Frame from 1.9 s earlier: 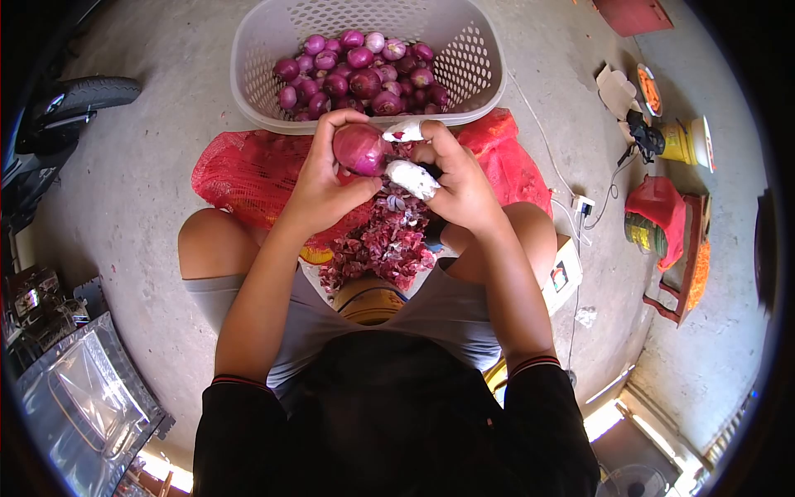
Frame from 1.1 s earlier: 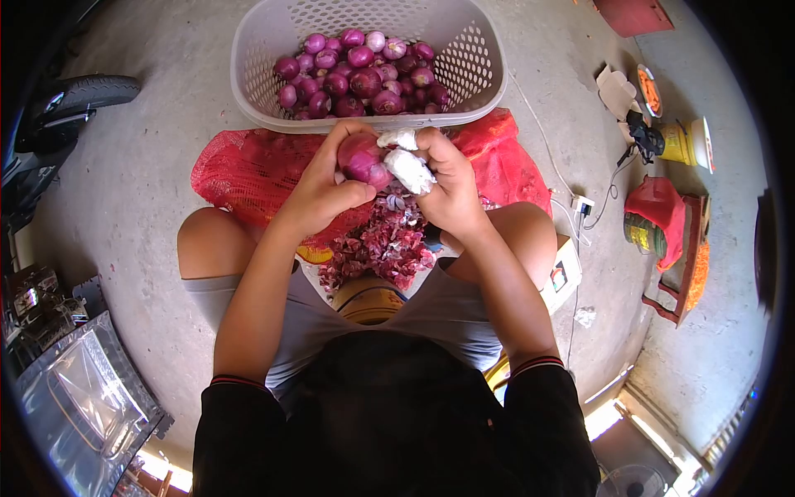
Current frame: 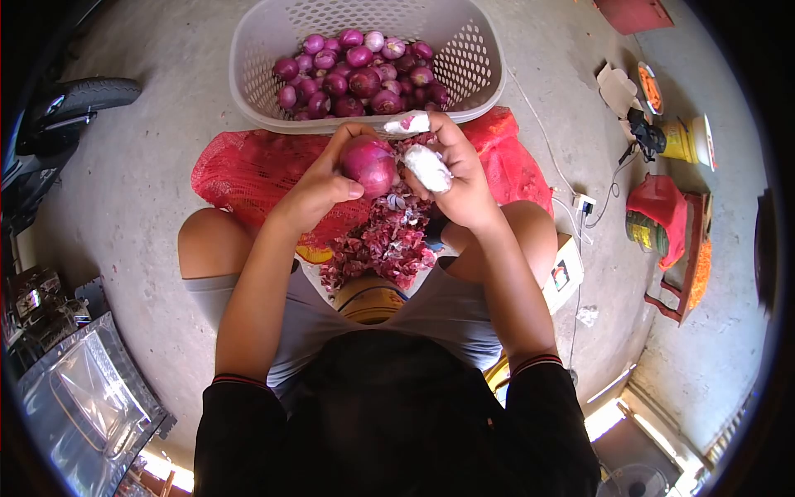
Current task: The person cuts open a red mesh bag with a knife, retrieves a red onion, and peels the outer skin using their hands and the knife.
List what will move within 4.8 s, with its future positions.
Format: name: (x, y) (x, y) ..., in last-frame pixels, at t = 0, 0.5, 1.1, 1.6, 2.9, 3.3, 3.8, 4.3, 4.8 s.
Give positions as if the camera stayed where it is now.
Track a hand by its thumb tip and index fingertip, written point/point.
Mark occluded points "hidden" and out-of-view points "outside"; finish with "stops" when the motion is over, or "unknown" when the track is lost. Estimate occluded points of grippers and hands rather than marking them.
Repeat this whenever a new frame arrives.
red onion: (368, 164) (368, 167) (375, 153) (370, 149) (363, 143) (352, 145) (354, 133) (366, 139) (368, 140)
small black-handled knife: (410, 139) (405, 151) (407, 133) (419, 126) (414, 152) (408, 130) (414, 148) (408, 144) (406, 134)
left hand: (358, 191)/(377, 133) (366, 191)/(376, 134) (386, 187)/(381, 123) (365, 163)/(376, 119) (353, 159)/(374, 114) (320, 155)/(363, 110) (324, 131)/(353, 106) (353, 143)/(367, 112) (360, 152)/(368, 113)
right hand: (403, 161)/(399, 126) (386, 167)/(389, 142) (412, 131)/(408, 123) (426, 127)/(423, 115) (399, 170)/(407, 126) (417, 151)/(421, 120) (409, 170)/(412, 119) (394, 163)/(406, 118) (398, 156)/(413, 118)

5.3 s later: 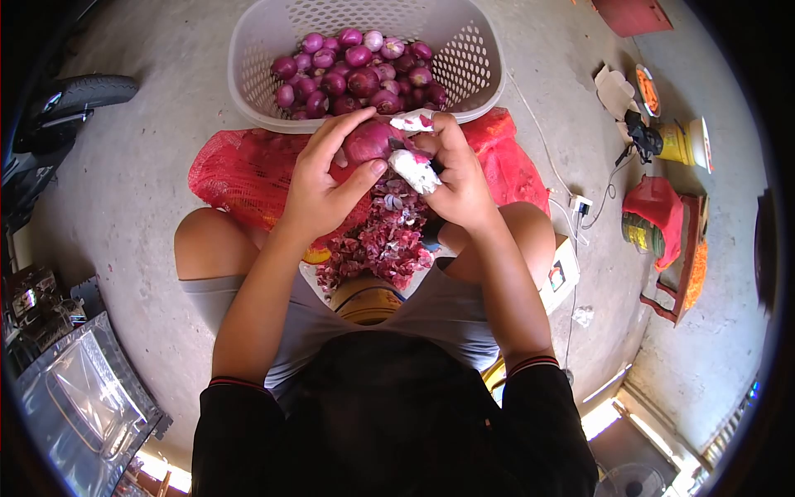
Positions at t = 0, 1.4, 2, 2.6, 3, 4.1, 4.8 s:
small black-handled knife: (414, 149) (410, 143) (416, 132) (412, 142) (409, 150) (399, 145) (403, 131)
right hand: (402, 164)/(411, 125) (400, 166)/(410, 128) (407, 148)/(415, 122) (402, 173)/(408, 123) (399, 175)/(407, 130) (390, 159)/(395, 137) (396, 151)/(405, 120)

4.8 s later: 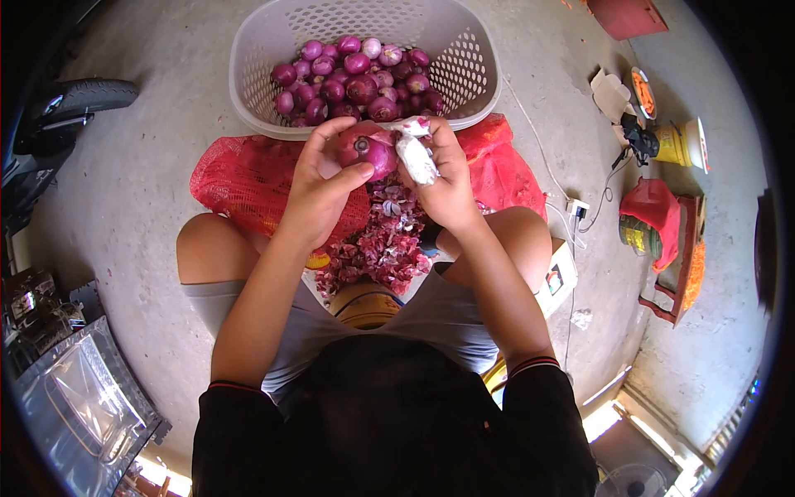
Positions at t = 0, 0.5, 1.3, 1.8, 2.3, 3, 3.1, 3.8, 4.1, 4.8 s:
red onion: (366, 150) (364, 147) (362, 152) (346, 141) (356, 144) (357, 147) (357, 147) (359, 152) (359, 148) (360, 158)
small black-handled knife: (401, 138) (400, 141) (402, 137) (398, 139) (399, 167) (397, 166) (398, 165) (398, 146) (399, 156) (400, 136)
left hand: (368, 167)/(357, 119) (371, 164)/(356, 111) (351, 166)/(344, 117) (348, 151)/(328, 114) (329, 137)/(350, 121) (330, 138)/(354, 123) (332, 138)/(353, 122) (341, 145)/(346, 130) (339, 144)/(351, 123) (340, 155)/(355, 121)
right hand: (394, 158)/(403, 127) (396, 177)/(401, 128) (411, 160)/(412, 122) (395, 185)/(401, 122) (385, 186)/(394, 141) (379, 184)/(396, 144) (380, 182)/(396, 143) (389, 163)/(401, 126) (387, 180)/(396, 132) (399, 152)/(405, 126)

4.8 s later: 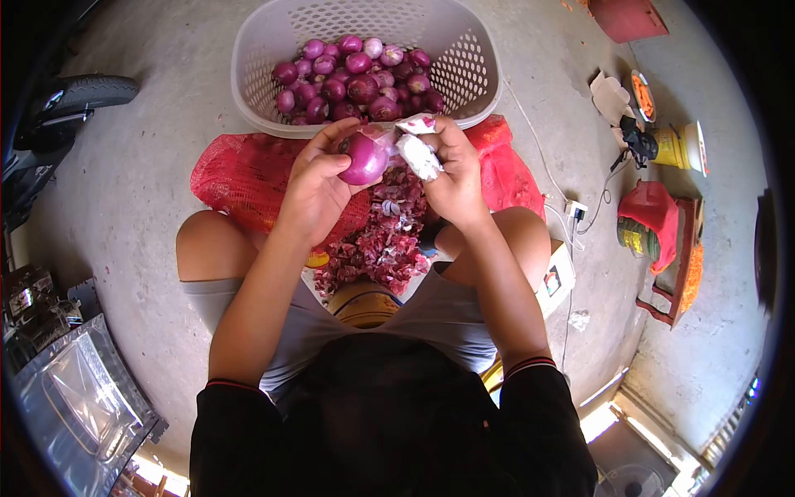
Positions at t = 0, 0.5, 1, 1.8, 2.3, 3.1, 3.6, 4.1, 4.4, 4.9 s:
red onion: (363, 157) (353, 161) (351, 150) (346, 149) (352, 159) (356, 162) (349, 154) (349, 144) stops
small black-handled knife: (402, 135) (406, 135) (396, 152) (394, 139) (393, 149) (396, 141) (395, 146) (392, 172) stops
left hand: (343, 153)/(358, 119) (335, 156)/(354, 120) (341, 156)/(344, 115) (348, 161)/(336, 116) (336, 154)/(351, 122) (345, 177)/(352, 124) (340, 163)/(342, 121) (325, 132)/(332, 119) (321, 132)/(338, 119) (337, 139)/(334, 126)
right hand: (401, 151)/(408, 125) (401, 154)/(414, 115) (384, 183)/(395, 128) (387, 162)/(393, 126) (384, 168)/(385, 138) (395, 154)/(393, 130) (386, 179)/(386, 132) (380, 193)/(386, 146) (376, 191)/(393, 147) (378, 188)/(396, 140)

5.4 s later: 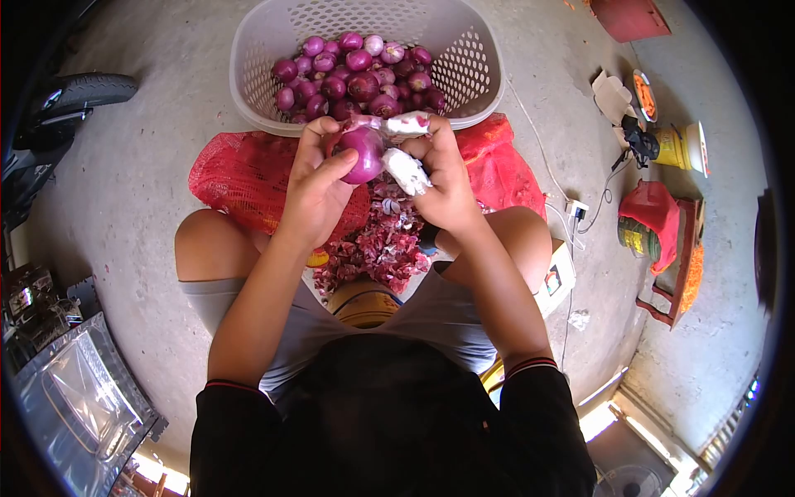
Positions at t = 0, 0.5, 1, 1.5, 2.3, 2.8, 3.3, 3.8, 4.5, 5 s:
small black-handled knife: (397, 144) (401, 153) (402, 150) (405, 143) (408, 170) (403, 165) (395, 172) (401, 163) (397, 173) (410, 132)
left hand: (348, 156)/(338, 124) (385, 180)/(371, 124) (385, 182)/(371, 124) (385, 179)/(366, 121) (356, 167)/(343, 113) (331, 132)/(350, 118) (341, 133)/(363, 121) (342, 137)/(370, 128) (331, 128)/(379, 126) (339, 141)/(375, 135)
right hand: (388, 171)/(408, 119) (396, 175)/(396, 128) (391, 173)/(400, 137) (395, 162)/(402, 133) (400, 186)/(391, 165) (407, 193)/(404, 134) (402, 197)/(393, 145) (395, 184)/(393, 143) (399, 193)/(394, 142) (407, 156)/(414, 118)

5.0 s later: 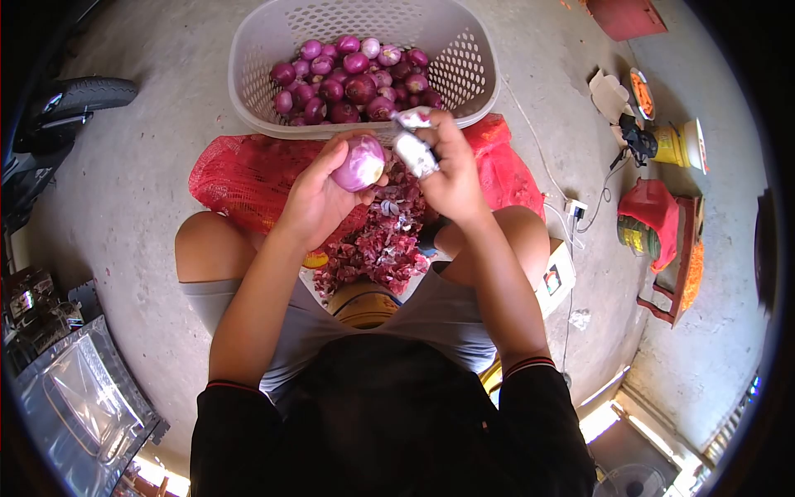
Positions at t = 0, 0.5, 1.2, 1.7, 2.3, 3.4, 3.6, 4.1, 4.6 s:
red onion: (358, 162) (347, 153) (353, 156) (343, 154) (347, 156) (344, 153) (345, 161) (353, 160) (354, 162)
small black-handled knife: (405, 133) (396, 169) (396, 155) (399, 162) (387, 167) (400, 131) (392, 163) (403, 145) (402, 143)
left hand: (336, 142)/(371, 136) (321, 129)/(362, 127) (333, 137)/(367, 128) (322, 141)/(352, 122) (323, 135)/(356, 127) (335, 159)/(345, 123) (354, 170)/(352, 130) (359, 181)/(351, 130) (358, 190)/(346, 135)
right hand: (403, 156)/(409, 119) (395, 186)/(391, 140) (389, 176)/(397, 133) (401, 188)/(401, 135) (385, 193)/(386, 144) (397, 175)/(403, 122) (385, 186)/(383, 138) (397, 164)/(400, 126) (397, 159)/(399, 122)

